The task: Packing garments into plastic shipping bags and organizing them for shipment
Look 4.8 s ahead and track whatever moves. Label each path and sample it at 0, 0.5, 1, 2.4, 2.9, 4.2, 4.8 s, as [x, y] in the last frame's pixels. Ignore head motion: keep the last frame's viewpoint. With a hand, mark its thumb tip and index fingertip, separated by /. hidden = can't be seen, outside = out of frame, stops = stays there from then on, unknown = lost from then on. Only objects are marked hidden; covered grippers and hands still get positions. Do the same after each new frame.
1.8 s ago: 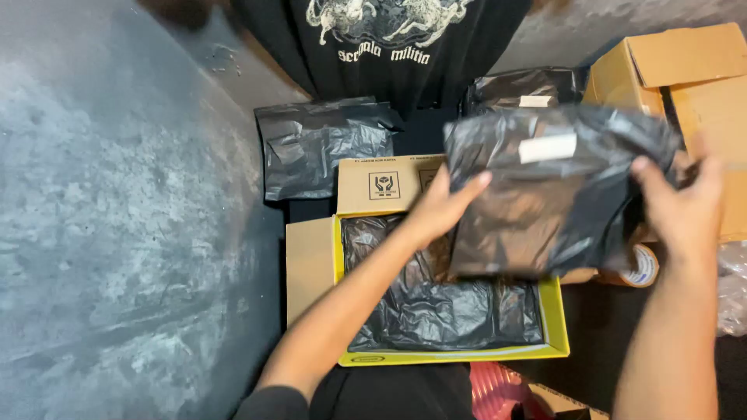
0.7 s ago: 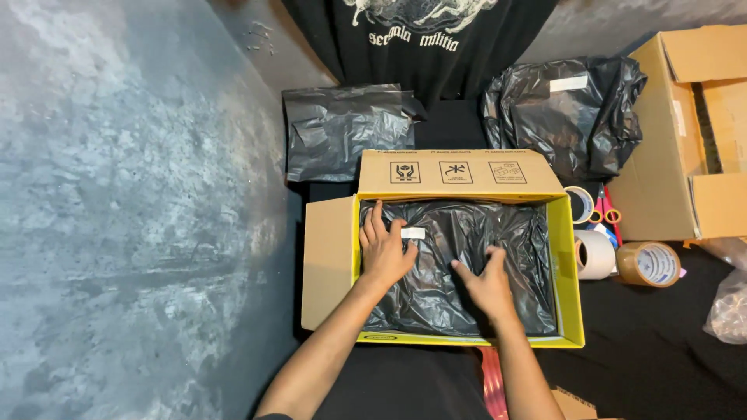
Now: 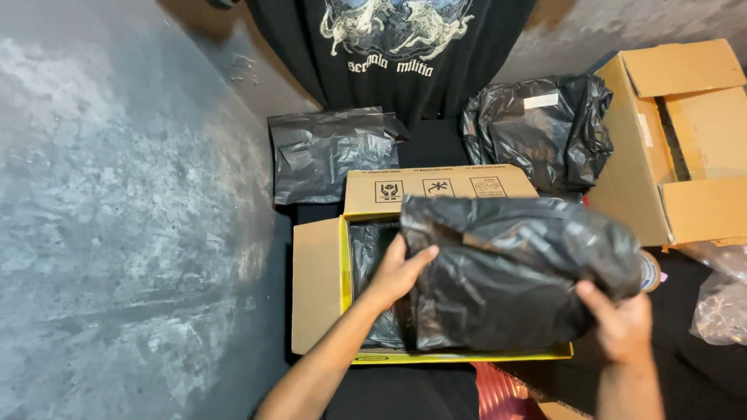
black plastic bag with white label: [514, 274] [538, 134] [538, 134] hidden hidden hidden hidden
black plastic bag with white label: [371, 262] [439, 280] [437, 282] [528, 137] [528, 137] hidden hidden
black plastic bag with white label: hidden hidden hidden [444, 281] [474, 267] [559, 178] [530, 128]
black plastic bag with white label: hidden hidden hidden hidden [400, 290] [400, 290] [449, 284]
left hand: [434, 249]/[430, 234] [403, 249]/[389, 228] [409, 262]/[400, 247] [405, 235]/[410, 229] [389, 267]/[376, 246] [474, 181]/[457, 162] [407, 263]/[398, 251]
right hand: [581, 287]/[593, 259] [486, 259]/[498, 250] [472, 255]/[497, 221] [459, 258]/[482, 252] [437, 286]/[443, 276] [643, 147]/[685, 111] [469, 258]/[466, 222]

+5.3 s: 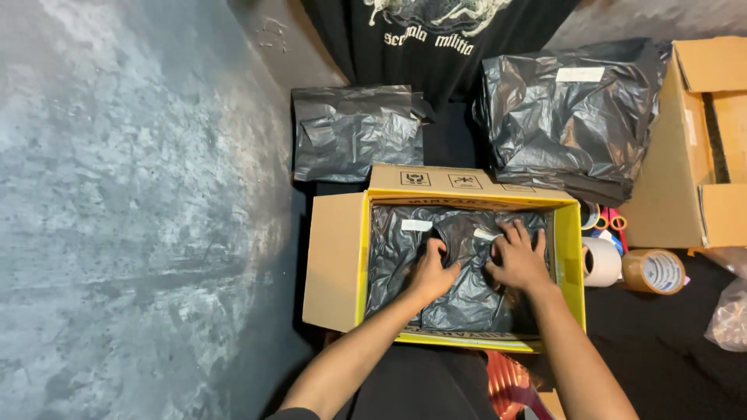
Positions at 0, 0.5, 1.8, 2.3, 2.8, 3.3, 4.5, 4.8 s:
yellow cardboard box: [461, 262] [461, 262] [461, 262] [461, 262] [461, 262] [461, 262] [452, 290] [439, 285]
black plastic bag with white label: [473, 271] [481, 269] [630, 156] [577, 103] stops
black plastic bag with white label: [397, 257] [397, 257] [397, 257] [436, 261] [429, 264] [622, 152] [557, 171] [557, 171]
left hand: [459, 264]/[445, 249] [447, 296]/[443, 283] [537, 112]/[528, 111] [419, 252]/[406, 242] [397, 254]/[379, 236] [507, 148]/[500, 131] [366, 272]/[336, 234] [345, 280]/[320, 252]
right hand: [486, 264]/[497, 255] [504, 271]/[505, 248] [721, 85]/[704, 133] [460, 261]/[492, 253] [442, 270]/[442, 260] outside/[737, 126] [620, 347]/[633, 330] [503, 362]/[489, 335]

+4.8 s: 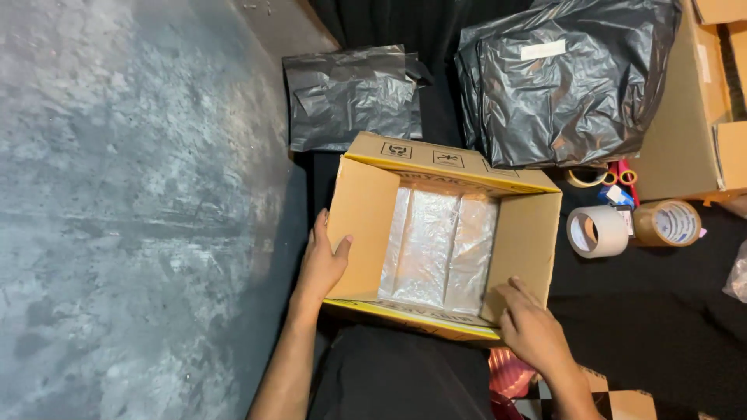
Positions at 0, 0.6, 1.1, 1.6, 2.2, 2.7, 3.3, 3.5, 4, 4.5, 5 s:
yellow cardboard box: [444, 243] [436, 255] [446, 228] [434, 230] [431, 234] [424, 254] [424, 250] [434, 248] outside outside outside
black plastic bag with white label: [566, 93] [566, 93] [566, 93] [566, 93] [566, 93] [566, 93] [566, 93] [566, 93] [566, 93] [566, 93] [550, 122]
left hand: [348, 239]/[322, 212] [323, 221]/[306, 223] [298, 242]/[315, 221] [326, 248]/[307, 243] [323, 126]/[335, 141] [319, 171]/[325, 136] [329, 193]/[325, 176] [328, 180]/[328, 159] [480, 108]/[490, 100] [578, 123]/[579, 120] [498, 120]/[446, 107]
right hand: [511, 316]/[496, 291] [564, 288]/[536, 286] [568, 316]/[574, 311] [484, 289]/[488, 273] [544, 203]/[550, 187] [587, 273]/[535, 208] [501, 230]/[546, 199] [541, 261]/[537, 259] outside [731, 189]/outside [654, 152]/[724, 124]

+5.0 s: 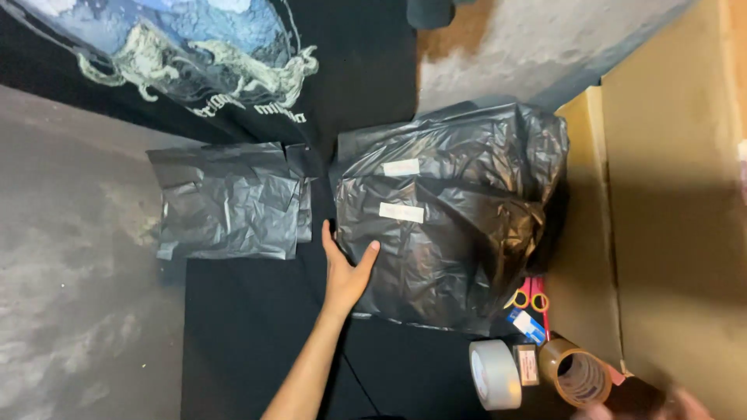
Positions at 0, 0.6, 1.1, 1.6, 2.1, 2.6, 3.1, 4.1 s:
black plastic bag with white label: [434, 251] [429, 258] [409, 241] [418, 338] [419, 276] [432, 250] [412, 294] [395, 326]
whitish clear tape roll: [495, 375] [495, 375] [497, 382] [594, 362] [591, 378] [573, 350] stops
left hand: [377, 244]/[325, 221] [348, 262]/[339, 245] [327, 249]/[324, 235] [368, 366]/[369, 351] [357, 301]/[344, 285] [351, 263]/[343, 242] [336, 283]/[341, 274] [331, 302]/[337, 280]
right hand: [532, 320]/[604, 304] [494, 318]/[530, 277] [490, 418]/[511, 397] [563, 412]/[569, 408] outside [473, 263]/[521, 239] [465, 300]/[482, 293] [437, 306]/[472, 270]

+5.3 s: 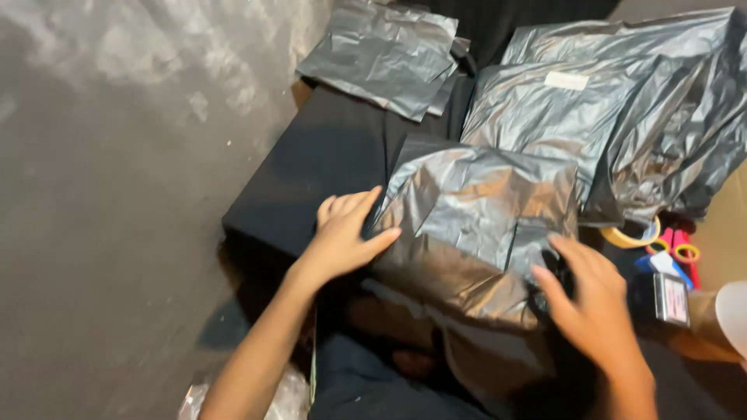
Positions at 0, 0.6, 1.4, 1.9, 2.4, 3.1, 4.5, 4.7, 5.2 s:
black plastic bag with white label: [473, 231] [469, 283] [473, 266] [475, 256] [493, 263] [480, 241] [499, 282] [504, 305] [470, 267]
dark garment in clear plastic sleeve: hidden hidden hidden hidden [461, 255] [428, 272] [581, 291] [580, 294] [683, 207]
left hand: [395, 234]/[379, 191] [398, 377]/[400, 319] [437, 385]/[445, 368] [460, 324]/[457, 291] [426, 264]/[445, 232] [380, 287]/[393, 225] [476, 407]/[493, 356] [423, 252]/[392, 211] [352, 201]/[352, 200]
right hand: [538, 275]/[551, 243] [482, 400]/[513, 342] [468, 378]/[478, 375] [497, 342]/[498, 307] [440, 344]/[422, 324] [461, 288]/[474, 275] [591, 263]/[587, 244] [588, 247]/[576, 247] outside/[733, 171]

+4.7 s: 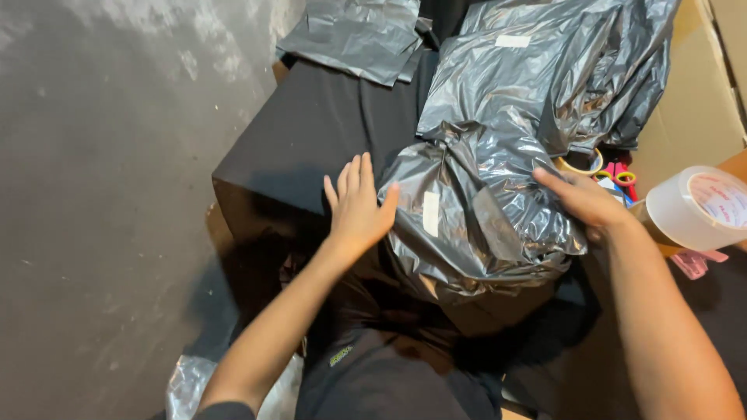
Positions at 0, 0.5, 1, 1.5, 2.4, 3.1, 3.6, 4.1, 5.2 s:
black plastic bag with white label: [467, 222] [437, 198] [442, 200] [496, 227] [463, 207] [466, 204] [420, 117] [385, 130] [428, 160]
dark garment in clear plastic sleeve: [525, 192] [596, 103] [602, 93] [538, 51] [295, 140] [272, 130] stops
left hand: [395, 186]/[365, 156] [329, 151]/[329, 152] [361, 171]/[355, 163] [441, 186]/[434, 169] [370, 136]/[376, 124] [340, 137]/[339, 150] [291, 124]/[299, 138] [295, 143]/[303, 152] [520, 188]/[527, 243]
right hand: [535, 170]/[529, 180] [648, 103]/[637, 89] [668, 86]/[658, 73] outside [509, 187]/[541, 154] [602, 115]/[599, 105] [496, 38]/outside [410, 148]/[437, 120] [526, 119]/[521, 111]

